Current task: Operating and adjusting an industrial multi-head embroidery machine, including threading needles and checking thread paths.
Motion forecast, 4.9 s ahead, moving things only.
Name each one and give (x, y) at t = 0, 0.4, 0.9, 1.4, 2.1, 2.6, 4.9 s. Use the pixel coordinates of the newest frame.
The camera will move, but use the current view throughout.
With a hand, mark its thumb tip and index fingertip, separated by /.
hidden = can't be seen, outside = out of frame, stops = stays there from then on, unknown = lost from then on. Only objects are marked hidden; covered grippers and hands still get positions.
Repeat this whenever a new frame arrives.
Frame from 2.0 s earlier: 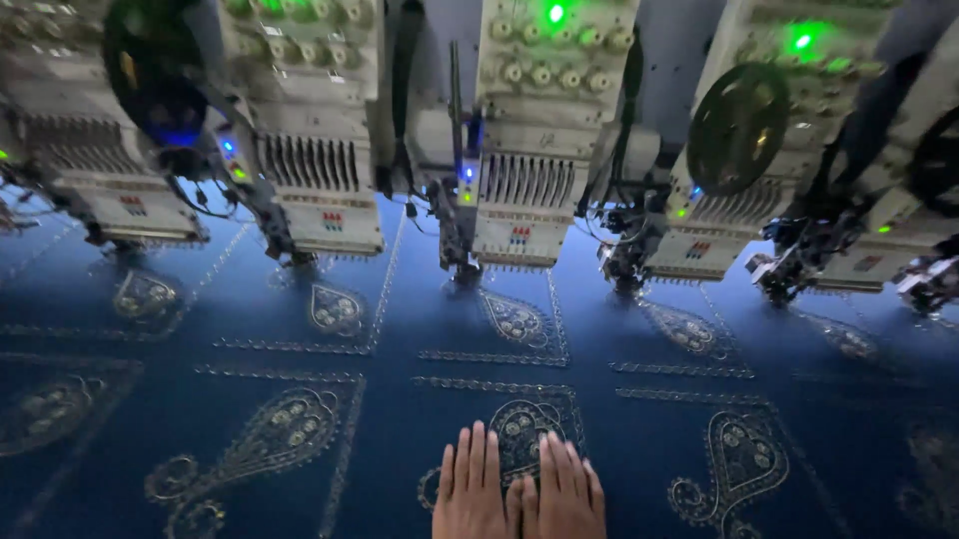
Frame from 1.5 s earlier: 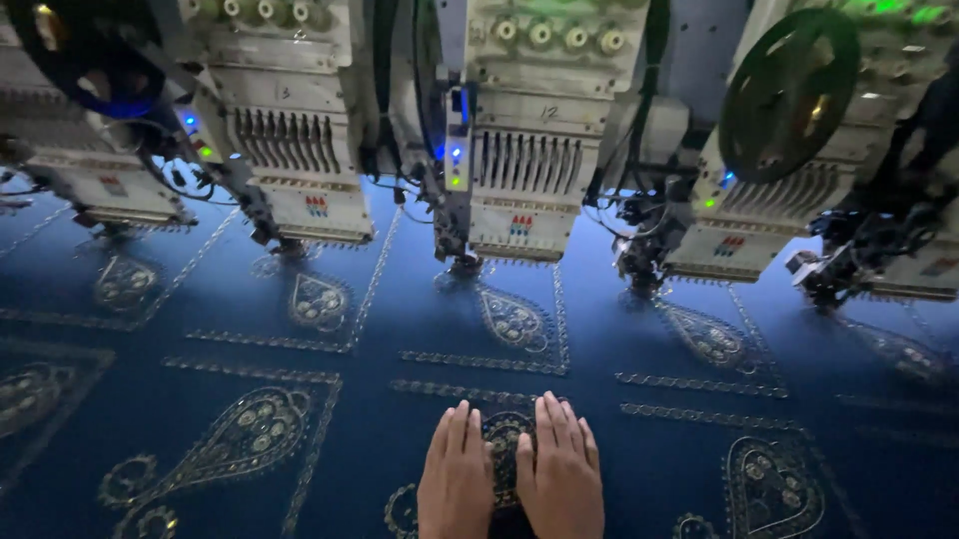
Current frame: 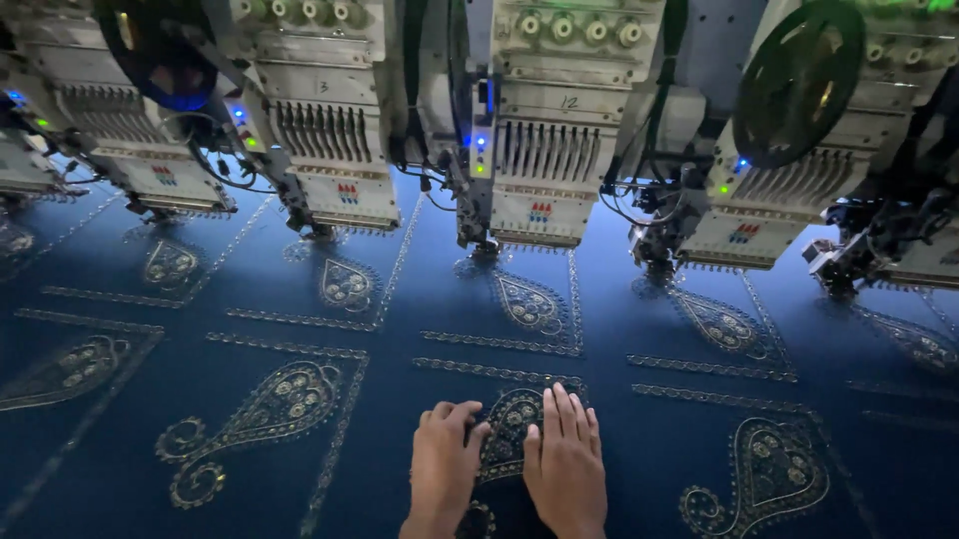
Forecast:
thin loose thread piece: hidden hidden (426, 415) (453, 440) (492, 477) (469, 469) outside
left hand: (483, 422)/(478, 401) (480, 419)/(486, 422) (414, 392)/(423, 416) (461, 460)/(482, 479) (486, 496)/(474, 525) (458, 480)/(462, 512) (248, 502)/(268, 505)
right hand: (532, 426)/(546, 392) (521, 434)/(537, 400) (441, 473)/(441, 433) unknown

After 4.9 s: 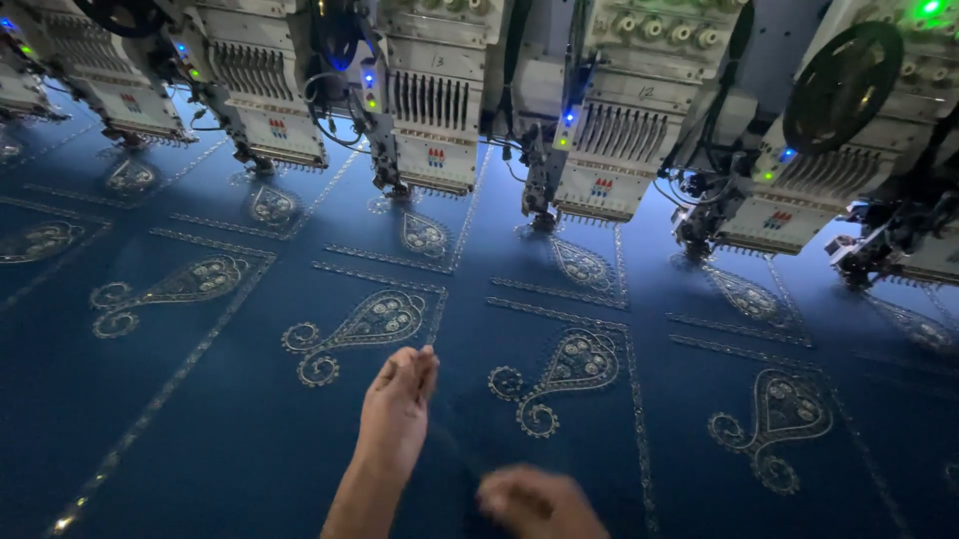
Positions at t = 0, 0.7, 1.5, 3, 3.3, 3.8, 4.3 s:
thin loose thread piece: (450, 443) (471, 442) (576, 459) hidden hidden hidden hidden
left hand: (408, 354)/(421, 359) (459, 408)/(446, 437) (578, 444)/(570, 468) (452, 359)/(447, 388) (421, 333)/(425, 355) (479, 329)/(473, 350) (498, 331)/(489, 350)
right hand: (500, 464)/(490, 469) (498, 431)/(493, 434) (593, 443)/(581, 462) (491, 416)/(525, 372) (473, 397)/(506, 351) (506, 371)/(540, 330) (503, 317)/(518, 292)

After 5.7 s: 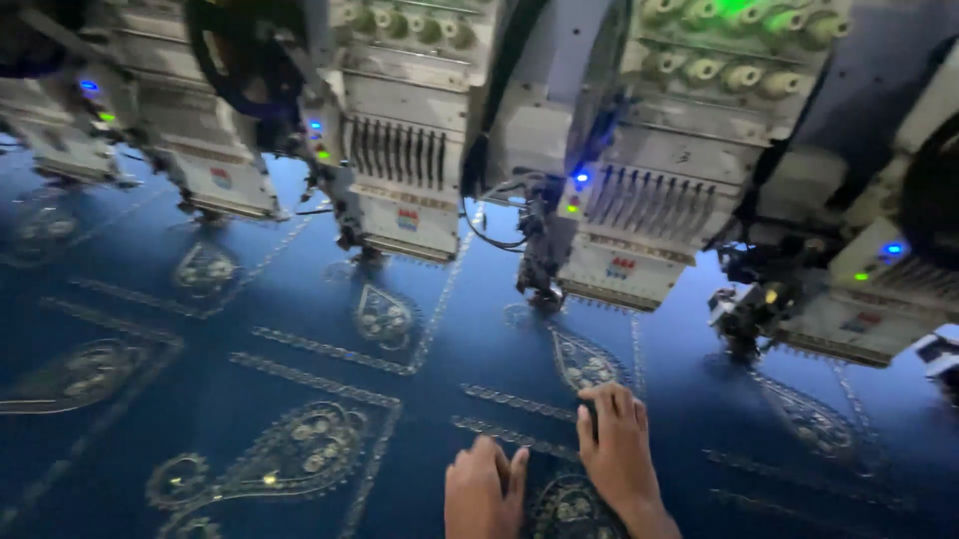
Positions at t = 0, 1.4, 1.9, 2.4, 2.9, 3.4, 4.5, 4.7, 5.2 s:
left hand: (528, 446)/(507, 470) (576, 363)/(596, 356) (593, 370)/(582, 378) (527, 447)/(529, 471) (351, 528)/(360, 529) (381, 427)/(386, 431) unknown
right hand: (589, 407)/(586, 395) (604, 415)/(621, 398) (603, 416)/(619, 397) (565, 448)/(596, 413) (422, 531)/(477, 468) (430, 512)/(480, 460) unknown

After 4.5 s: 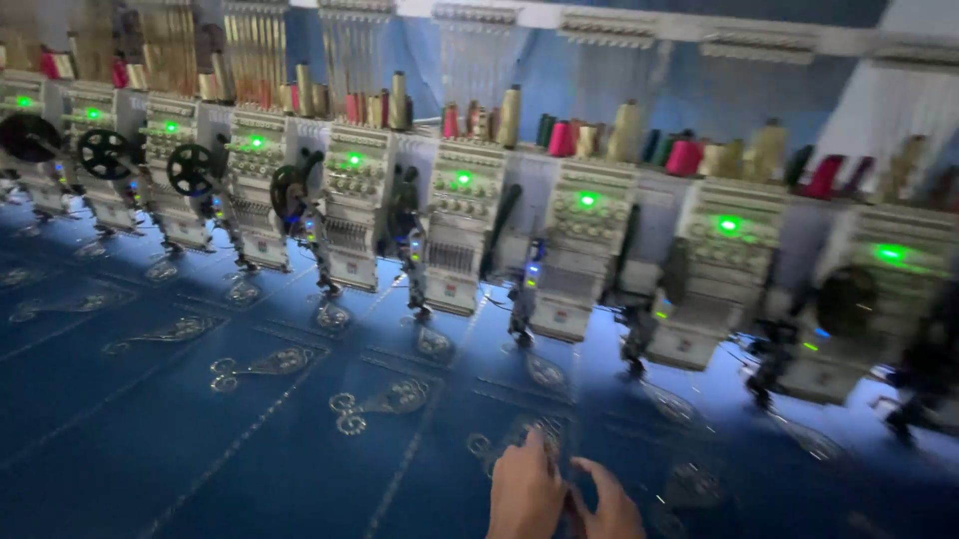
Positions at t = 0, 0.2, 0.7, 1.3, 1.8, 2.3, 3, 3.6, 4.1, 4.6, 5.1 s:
left hand: (553, 453)/(551, 462) (574, 495)/(584, 503) outside outside outside outside outside (725, 490)/(718, 475) (573, 339)/(576, 335) (568, 320)/(569, 319) (568, 329)/(568, 330)
right hand: (566, 481)/(572, 459) (593, 510)/(596, 484) outside outside outside outside outside (771, 506)/(758, 505) (586, 335)/(588, 337) (574, 331)/(570, 335) (573, 323)/(576, 328)

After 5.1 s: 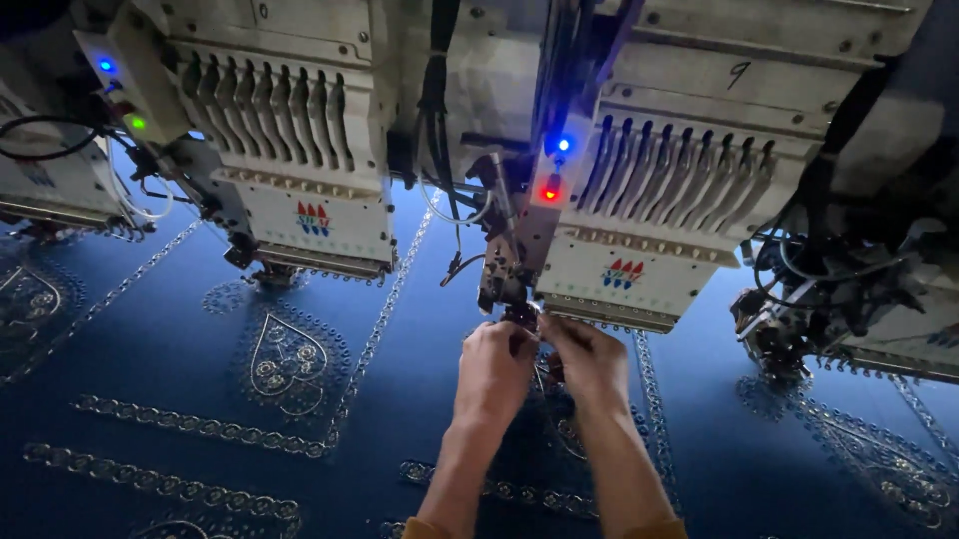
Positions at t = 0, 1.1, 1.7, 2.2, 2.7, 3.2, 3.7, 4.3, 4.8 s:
fine embroidery needle thread: (535, 326) (524, 365) (528, 341) (535, 337) (530, 338) (537, 330) stops
left hand: (528, 338)/(528, 337) (523, 363)/(522, 365) (501, 326)/(518, 358) (516, 326)/(523, 332) (522, 319)/(519, 325) (514, 328)/(529, 314) (514, 335)/(531, 308) (521, 335)/(534, 307) (531, 329)/(536, 315)
right hand: (543, 319)/(550, 326) (509, 380)/(499, 385) (548, 338)/(547, 335) (550, 340)/(544, 337) (543, 343)/(536, 338) (549, 329)/(550, 330) (551, 329)/(555, 328) stops

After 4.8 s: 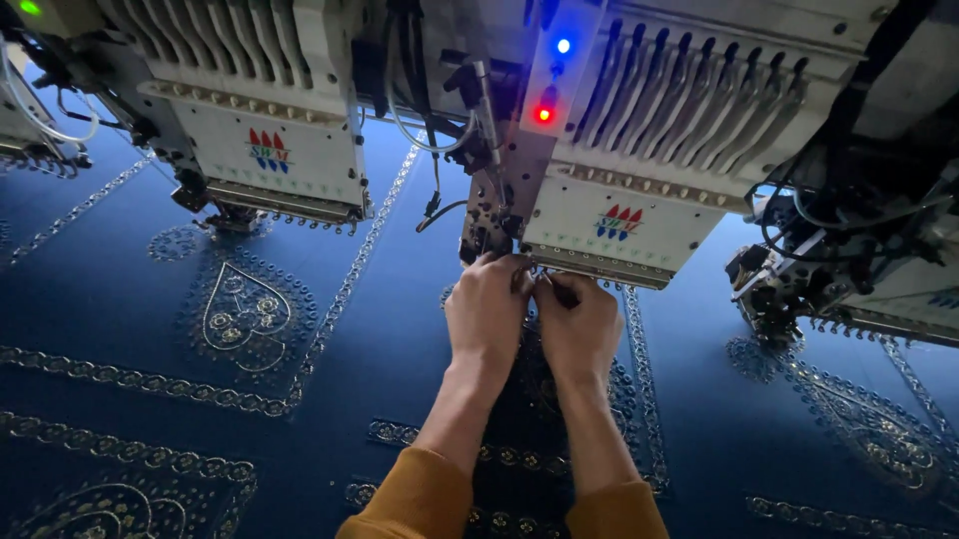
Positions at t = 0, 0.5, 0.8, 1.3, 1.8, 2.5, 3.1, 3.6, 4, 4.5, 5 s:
fine embroidery needle thread: (536, 275) (531, 270) (503, 274) (487, 279) (498, 287) (548, 316) (539, 299) hidden hidden hidden hidden
left hand: (523, 280)/(529, 265) (520, 281)/(524, 273) (456, 289)/(467, 271) (404, 282)/(413, 277) (447, 301)/(455, 292) (528, 366)/(535, 370) (520, 341)/(510, 350) (486, 370)/(471, 396) unknown
right hand: (543, 275)/(546, 270) (557, 282)/(548, 267) (549, 299)/(546, 277) (550, 299)/(532, 281) (566, 296)/(538, 274) (555, 294)/(553, 316) (566, 243)/(563, 276) (556, 333)/(551, 296) unknown

